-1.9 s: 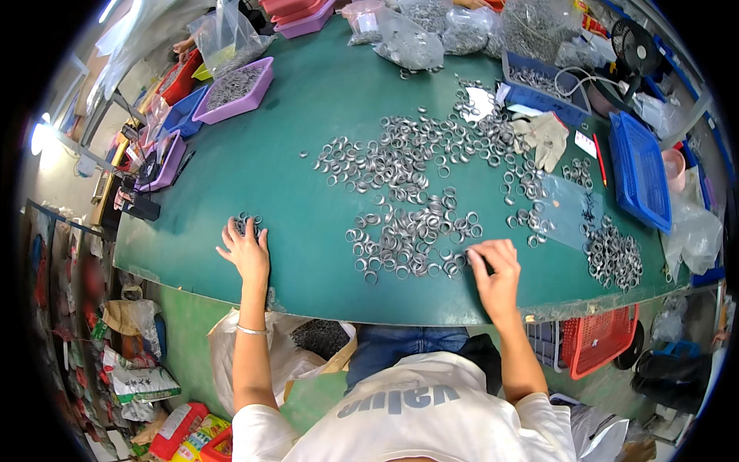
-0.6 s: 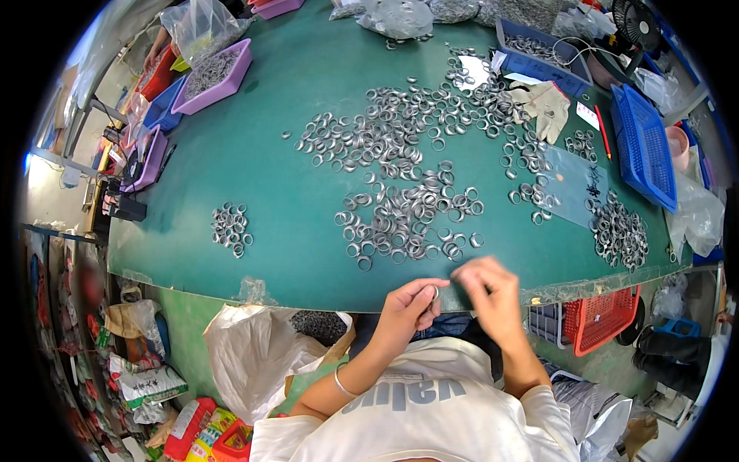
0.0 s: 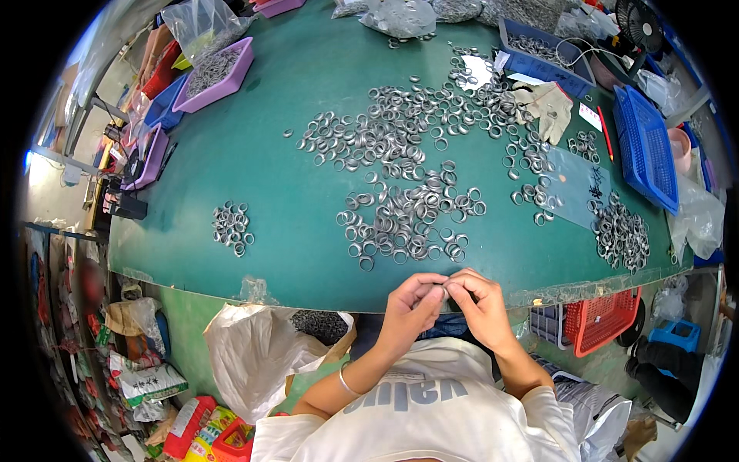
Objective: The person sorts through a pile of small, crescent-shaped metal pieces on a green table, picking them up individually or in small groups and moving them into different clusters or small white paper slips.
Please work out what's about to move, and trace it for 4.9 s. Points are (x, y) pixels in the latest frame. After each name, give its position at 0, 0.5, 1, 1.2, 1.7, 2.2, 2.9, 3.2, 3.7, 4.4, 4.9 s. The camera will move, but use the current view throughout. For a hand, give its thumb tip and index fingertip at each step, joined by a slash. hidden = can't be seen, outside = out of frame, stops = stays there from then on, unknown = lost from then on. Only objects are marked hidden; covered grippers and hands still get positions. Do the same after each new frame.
handful of metal rings: (440, 293) (416, 303) (424, 308) (421, 296) (420, 299) (429, 304) (415, 299) (425, 282) (431, 301) stops
metal ring: (458, 255) (458, 255) (462, 255) (447, 276) hidden hidden hidden hidden hidden hidden hidden
left hand: (437, 293)/(444, 281) (417, 282)/(428, 275) (432, 285)/(441, 273) (438, 287)/(443, 271) (433, 276)/(442, 264) (440, 283)/(448, 275) (423, 271)/(434, 267) (440, 276)/(441, 258) (439, 278)/(449, 269) (436, 275)/(446, 268) (439, 276)/(449, 273)
right hand: (450, 287)/(447, 288) (453, 270)/(454, 265) (461, 264)/(467, 259) (454, 280)/(454, 280) (466, 249)/(470, 243) (486, 218)/(490, 207) (467, 229)/(470, 224) (470, 248)/(473, 243) (477, 227)/(482, 218) (471, 214)/(470, 202) (477, 218)/(475, 211)

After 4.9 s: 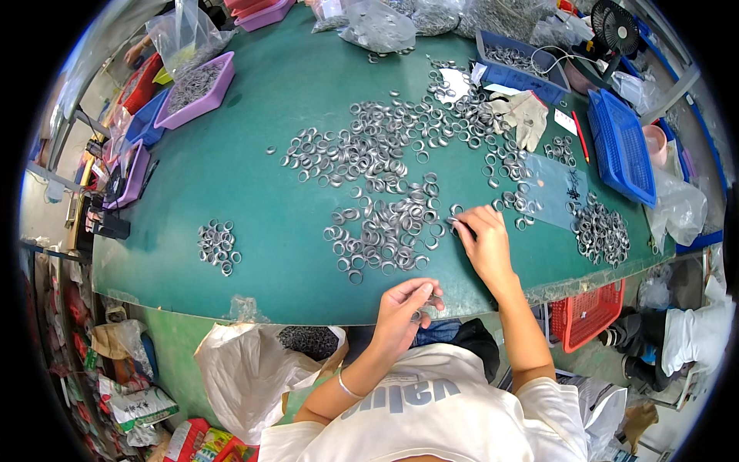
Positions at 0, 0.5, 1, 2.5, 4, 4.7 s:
handful of metal rings: (423, 310) (410, 304) (410, 306) (413, 304) (222, 244) hidden
left hand: (427, 285)/(436, 281) (414, 279)/(422, 276) (415, 277)/(421, 269) (416, 281)/(431, 277) (238, 248)/(233, 239) (239, 244)/(228, 229)
right hand: (460, 227)/(458, 220) (458, 242)/(465, 228) (454, 238)/(451, 238) (449, 242)/(446, 230) (440, 260)/(435, 248) (462, 255)/(459, 237)

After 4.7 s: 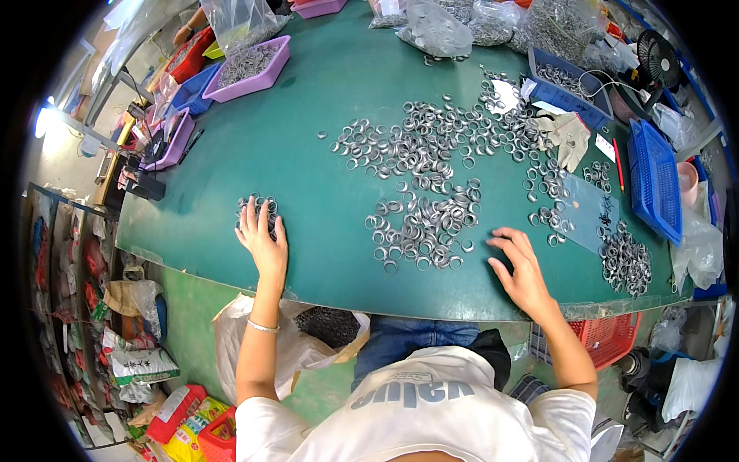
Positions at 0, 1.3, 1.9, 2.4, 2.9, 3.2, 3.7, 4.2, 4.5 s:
handful of metal rings: hidden hidden hidden (457, 305) (444, 295) (453, 283) (461, 281) (460, 297) (457, 282)
metal ring: hidden hidden hidden hidden (500, 225) (485, 268) hidden hidden hidden
metal ring: hidden hidden hidden hidden hidden hidden hidden (489, 234) (485, 258)
left hand: (277, 220)/(268, 205) (437, 241)/(443, 212) (418, 335)/(425, 305) (456, 297)/(467, 285) (451, 301)/(463, 283) (466, 286)/(473, 263) (474, 284)/(481, 264) (464, 286)/(475, 277) (466, 275)/(473, 261)
right hand: (495, 262)/(495, 243) (471, 244)/(470, 223) (481, 263)/(477, 252) (474, 286)/(472, 281) (503, 231)/(509, 231) (487, 280)/(492, 273) (483, 294)/(489, 284) (493, 233)/(501, 230) (492, 262)/(495, 262)

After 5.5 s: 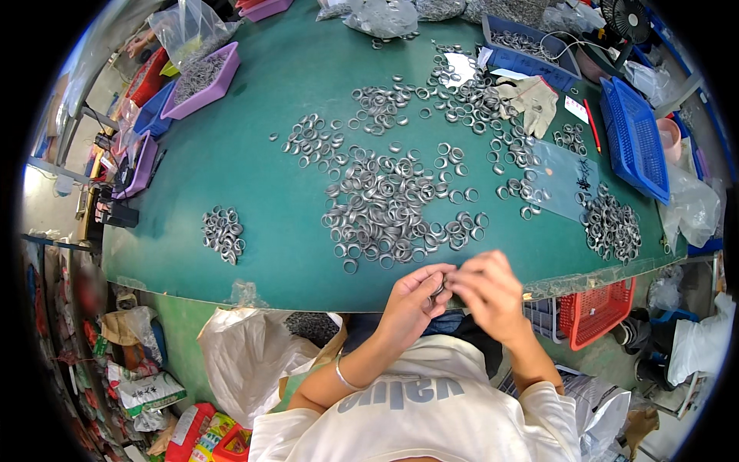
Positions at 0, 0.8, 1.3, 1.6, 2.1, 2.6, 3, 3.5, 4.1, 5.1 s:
handful of metal rings: (436, 291) (424, 298) (433, 298) (425, 308) (426, 301) (434, 303) (429, 301) (430, 298) (432, 294) (427, 297)
left hand: (435, 272)/(448, 265) (427, 274)/(445, 277) (431, 269)/(447, 266) (437, 279)/(453, 274) (433, 280)/(452, 277) (437, 271)/(451, 265) (439, 273)/(451, 279) (439, 274)/(452, 270) (437, 267)/(451, 270) (430, 262)/(445, 259)
right hand: (461, 286)/(458, 274) (482, 250)/(487, 244) (454, 280)/(456, 276) (460, 239)/(464, 233) (465, 254)/(470, 238) (447, 282)/(446, 270) (466, 245)/(469, 233) (485, 232)/(488, 224) (462, 255)/(466, 243) (447, 279)/(443, 270)

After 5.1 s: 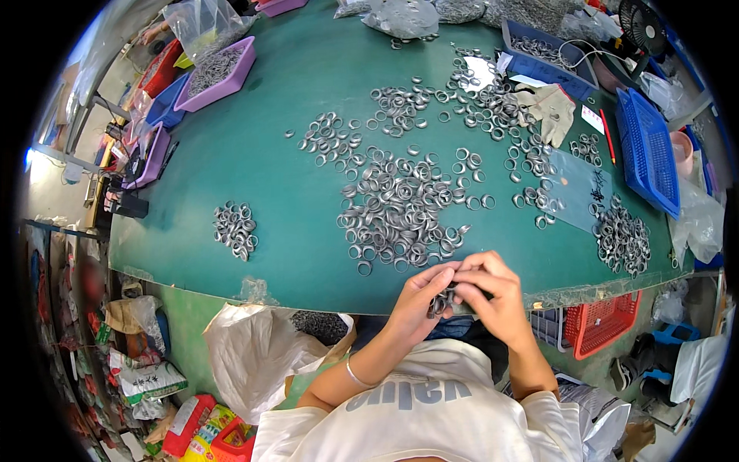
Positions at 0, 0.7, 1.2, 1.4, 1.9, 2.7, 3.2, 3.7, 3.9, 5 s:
handful of metal rings: (440, 303) (238, 224) hidden hidden hidden hidden hidden hidden hidden hidden
handful of metal rings: hidden hidden hidden hidden (422, 320) (426, 304) (419, 315) (427, 301) (421, 309) (413, 311)
left hand: (445, 267)/(460, 265) (247, 218)/(245, 215) (265, 236)/(262, 223) (351, 286)/(356, 268) (430, 297)/(447, 297) (425, 292)/(438, 276) (431, 295)/(444, 286) (424, 276)/(441, 271) (418, 294)/(443, 294) (420, 280)/(439, 291)
right hand: (461, 286)/(458, 276) (471, 244)/(471, 228) (478, 252)/(484, 240) (478, 257)/(482, 246) (458, 243)/(462, 235) (459, 249)/(462, 243) (468, 248)/(467, 234) (441, 297)/(442, 284) (456, 265)/(455, 250) (452, 251)/(452, 240)

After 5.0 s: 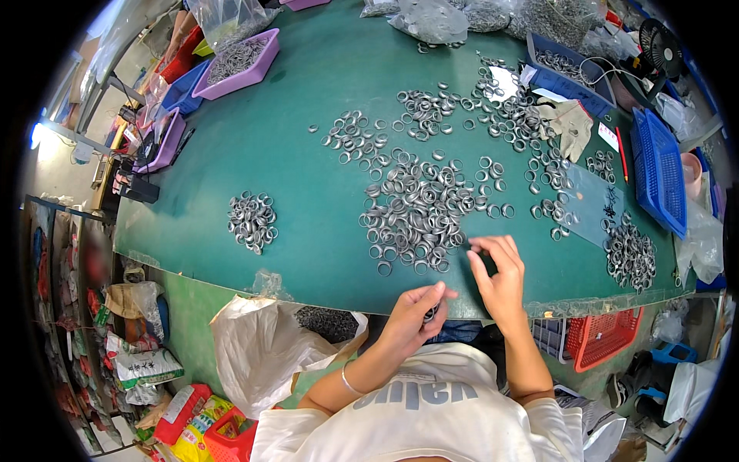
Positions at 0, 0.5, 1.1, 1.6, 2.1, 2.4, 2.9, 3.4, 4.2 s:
metal ring: hidden (473, 252) (450, 282) (466, 275) hidden hidden hidden hidden hidden
metal ring: hidden hidden hidden hidden hidden hidden hidden (474, 233) (483, 246)
left hand: (438, 283)/(456, 295) (437, 285)/(456, 284) (438, 279)/(455, 288) (433, 289)/(449, 276) (435, 282)/(451, 275) (442, 275)/(454, 268) (437, 273)/(453, 270) (443, 284)/(452, 279) (442, 283)/(455, 280)
right hand: (471, 256)/(472, 245) (478, 258)/(476, 255) (456, 295)/(455, 289) (480, 272)/(465, 274) (465, 256)/(464, 243) (465, 236)/(465, 224) (455, 287)/(452, 279) (476, 242)/(482, 237) (484, 253)/(487, 240)

